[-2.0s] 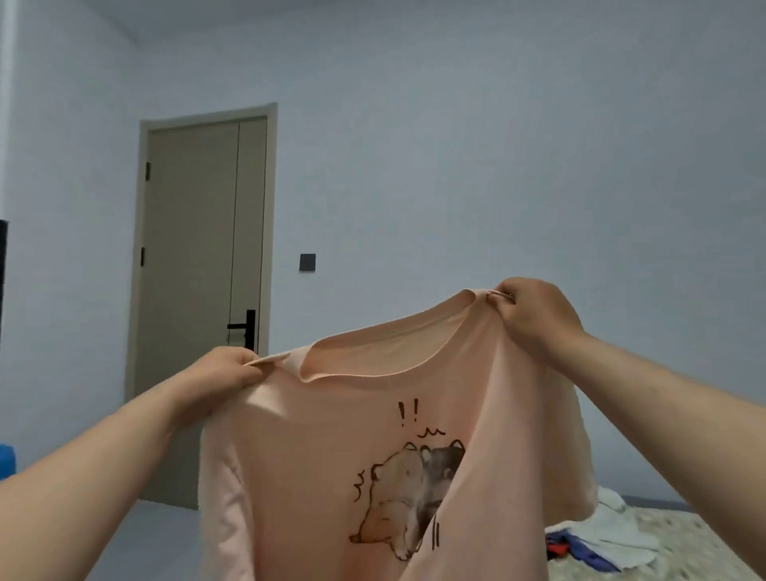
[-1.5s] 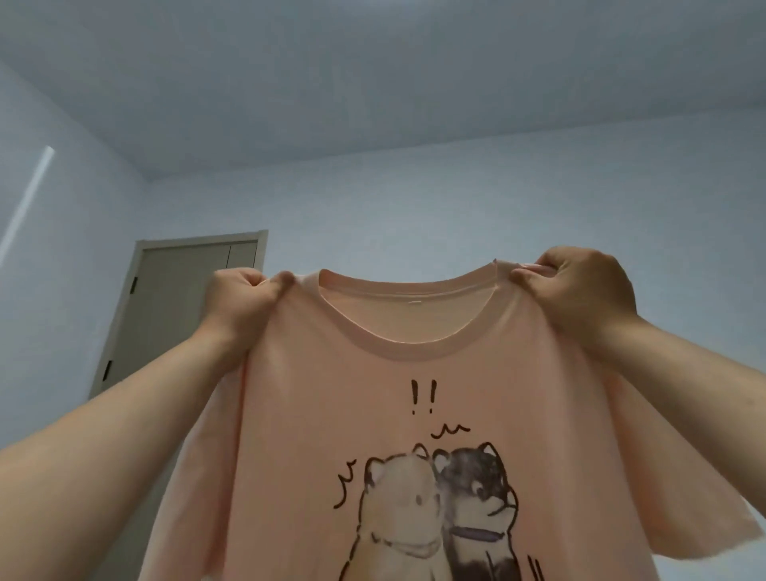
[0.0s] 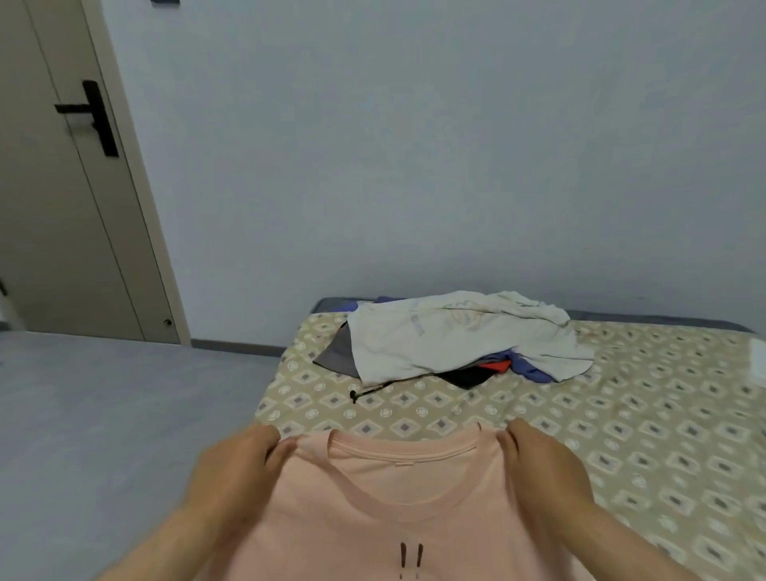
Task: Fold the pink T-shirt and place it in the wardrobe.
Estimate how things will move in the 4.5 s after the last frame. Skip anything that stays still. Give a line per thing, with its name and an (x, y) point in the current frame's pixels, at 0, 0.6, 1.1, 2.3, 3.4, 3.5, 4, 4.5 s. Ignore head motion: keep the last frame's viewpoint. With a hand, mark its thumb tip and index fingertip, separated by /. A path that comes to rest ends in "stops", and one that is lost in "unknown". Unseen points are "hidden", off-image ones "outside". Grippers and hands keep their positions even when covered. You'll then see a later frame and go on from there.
pink T-shirt with dog print: (401, 533) (381, 515) (373, 534) (361, 525) (367, 538) (367, 536) (345, 529) (374, 535)
left hand: (291, 435)/(263, 460) (311, 397)/(299, 411) (282, 502)/(274, 474) (204, 499)/(204, 510) (214, 511)/(217, 540) (225, 517)/(232, 534) (227, 453)/(230, 424) (296, 495)/(289, 459)
right hand: (504, 426)/(517, 453) (456, 409)/(462, 426) (444, 467)/(459, 441) (314, 561)/(329, 522) (313, 549)/(330, 517) (314, 549)/(331, 518) (312, 550)/(327, 508) (311, 545)/(329, 511)

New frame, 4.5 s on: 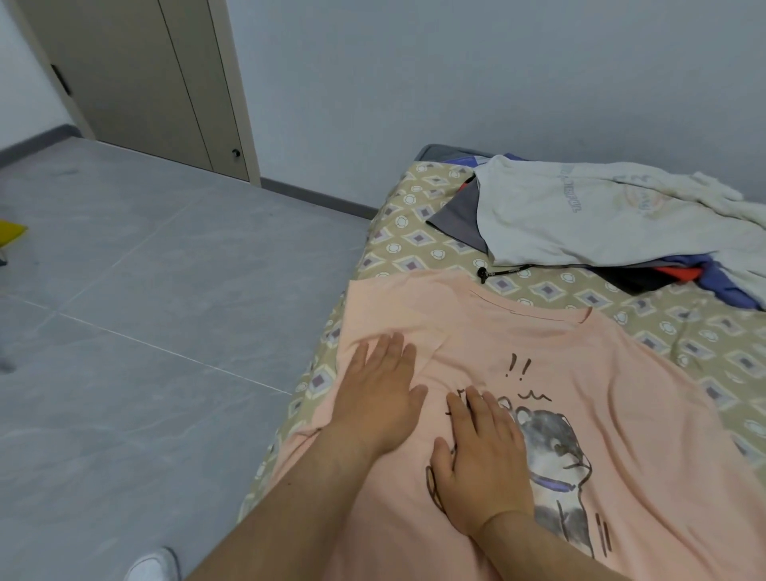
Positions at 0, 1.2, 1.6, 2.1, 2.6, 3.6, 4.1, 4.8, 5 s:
pink T-shirt with dog print: (503, 437) (494, 483) (503, 455) (516, 443) (556, 451) (576, 418) (557, 412) (474, 396) (469, 395)
left hand: (418, 376)/(407, 333) (422, 377)/(397, 337) (590, 428)/(552, 362) (640, 403)/(594, 359) (740, 395)/(742, 402) outside outside (608, 364)/(607, 346) (609, 368)/(597, 329)
right hand: (442, 439)/(452, 401) outside outside outside outside outside outside (740, 561)/(725, 529) (737, 546)/(715, 498)

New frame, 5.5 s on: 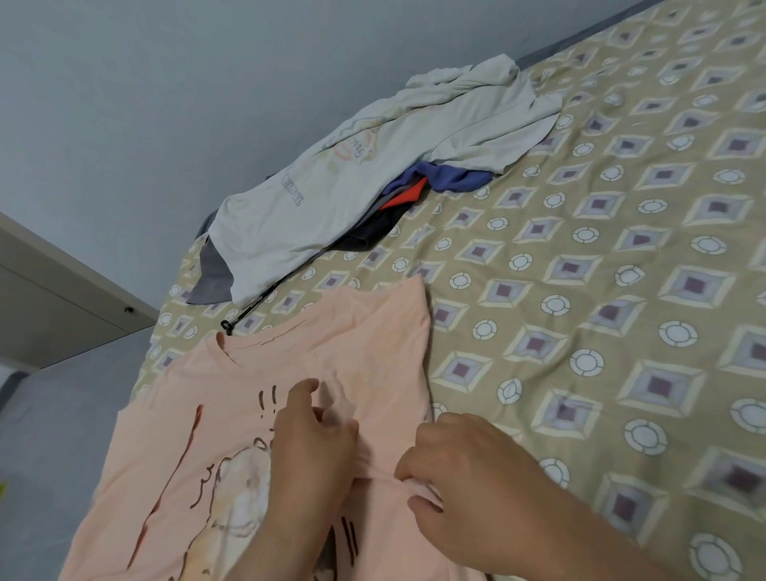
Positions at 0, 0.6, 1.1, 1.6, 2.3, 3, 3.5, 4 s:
pink T-shirt with dog print: (275, 443) (279, 446) (259, 474) (250, 529) outside outside outside hidden
left hand: (346, 417)/(318, 376) (437, 315)/(426, 275) (355, 486)/(340, 416) (358, 484)/(343, 408) outside outside unknown
right hand: (404, 503)/(399, 491) (398, 503)/(413, 481) (398, 476)/(432, 479) (428, 422)/(456, 451) outside/(472, 555) unknown

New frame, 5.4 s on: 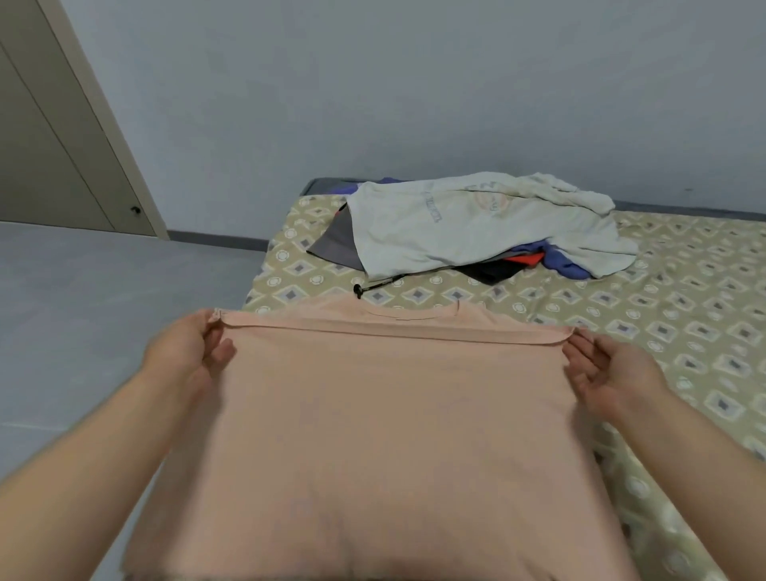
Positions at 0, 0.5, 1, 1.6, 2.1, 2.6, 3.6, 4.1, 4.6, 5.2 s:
pink T-shirt with dog print: (383, 443) (387, 399) (382, 396) (378, 403) (380, 402) (382, 416) outside outside (373, 444) (378, 447)
left hand: (214, 314)/(217, 312) (269, 295)/(267, 269) (195, 499)/(195, 487) (188, 487)/(198, 488) (157, 482)/(166, 487) (134, 499)/(139, 508) unknown
right hand: (590, 342)/(573, 330) (518, 306)/(534, 286) (575, 503)/(577, 481) (590, 526)/(582, 515) (609, 499)/(609, 511) (616, 549)/(613, 549) outside outside/(753, 411) (585, 339)/(559, 304) (590, 533)/(588, 529)

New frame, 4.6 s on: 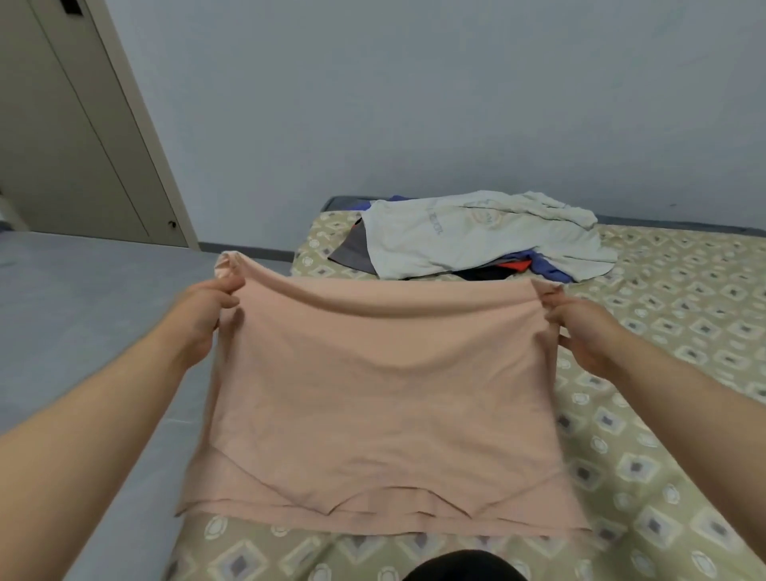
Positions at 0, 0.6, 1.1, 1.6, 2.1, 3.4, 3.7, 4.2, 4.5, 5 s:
pink T-shirt with dog print: (383, 401) (387, 407) (387, 415) (381, 410) (387, 419) (323, 406) (336, 399) (335, 389) (323, 387) (307, 396)
left hand: (236, 304)/(247, 278) (222, 459)/(217, 467) (188, 494)/(191, 504) (367, 433)/(356, 386) (386, 429)/(361, 384) (301, 395)/(327, 406) (292, 342)/(333, 371) (329, 332)/(337, 323) (310, 326)/(318, 301) (244, 381)/(237, 390)
right hand: (549, 323)/(532, 297) (553, 475)/(552, 472) (585, 519)/(584, 524) (547, 450)/(562, 468) (536, 444)/(533, 435) (328, 395)/(322, 402) (301, 397)/(330, 374) (305, 408)/(299, 388) (279, 408)/(264, 370) (266, 427)/(256, 414)

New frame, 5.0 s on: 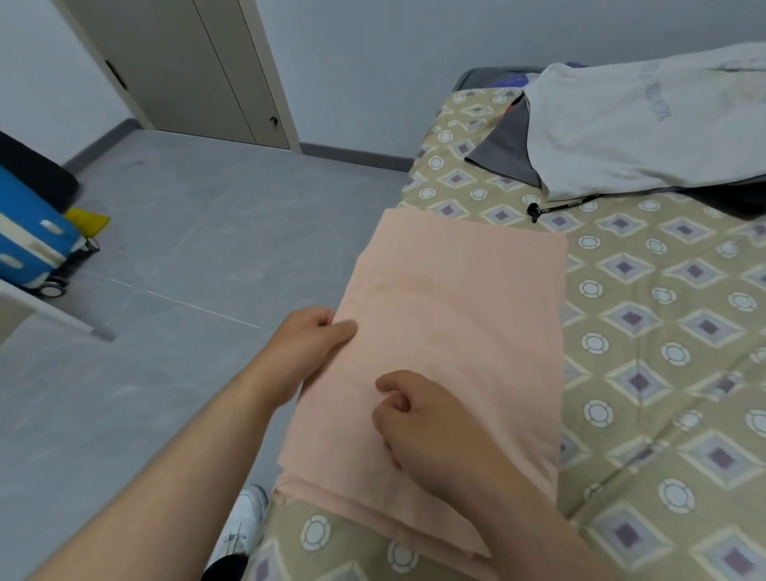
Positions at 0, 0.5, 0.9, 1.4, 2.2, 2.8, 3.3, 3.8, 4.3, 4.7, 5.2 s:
pink T-shirt with dog print: (437, 365) (435, 369) (434, 367) (435, 368) (434, 386) (432, 392) (425, 453) (393, 541) outside outside (403, 553)
left hand: (351, 327)/(342, 339) (323, 388)/(321, 399) (323, 366)/(330, 390) (325, 395)/(323, 409) (325, 392)/(336, 400) (306, 443)/(297, 461) (249, 476)/(264, 442) (190, 538)/(207, 556) (206, 547)/outside (280, 552)/(285, 549) (294, 456)/(303, 474)
right hand: (382, 407)/(367, 382) (392, 400)/(385, 384) (393, 395)/(388, 386) (403, 402)/(407, 383) (537, 476)/(549, 484) (546, 521)/(545, 532) outside/(607, 532) outside outside (560, 566)/(544, 574) (570, 507)/(551, 497)

